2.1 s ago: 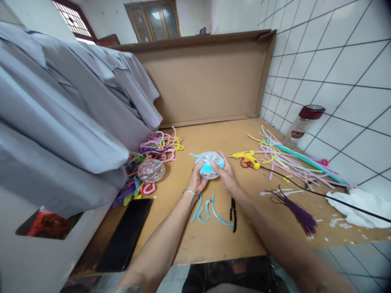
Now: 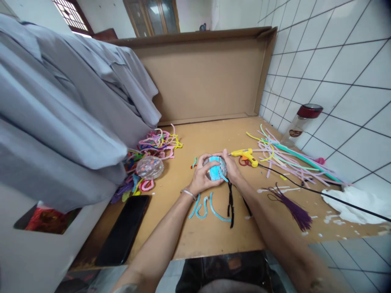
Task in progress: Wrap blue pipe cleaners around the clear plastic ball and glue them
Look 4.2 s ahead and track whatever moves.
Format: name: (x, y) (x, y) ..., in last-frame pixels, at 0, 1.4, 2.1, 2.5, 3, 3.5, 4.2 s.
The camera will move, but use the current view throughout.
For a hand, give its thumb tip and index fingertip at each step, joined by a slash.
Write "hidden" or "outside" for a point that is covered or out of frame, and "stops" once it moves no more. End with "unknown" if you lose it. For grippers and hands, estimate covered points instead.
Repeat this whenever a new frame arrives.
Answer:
clear plastic ball wrapped with blue pipe cleaners: (216, 168) (215, 167) (214, 167) (212, 165) (208, 164) (211, 165) (212, 165)
left hand: (224, 181)/(219, 165) (223, 179)/(220, 164) (221, 175)/(216, 160) (220, 172)/(214, 158) (216, 167)/(210, 154) stops
right hand: (224, 148)/(213, 156) (222, 150)/(212, 156) (220, 150)/(208, 158) (220, 152)/(213, 153) (210, 162)/(207, 154) (215, 162)/(206, 156) (218, 159)/(211, 151)

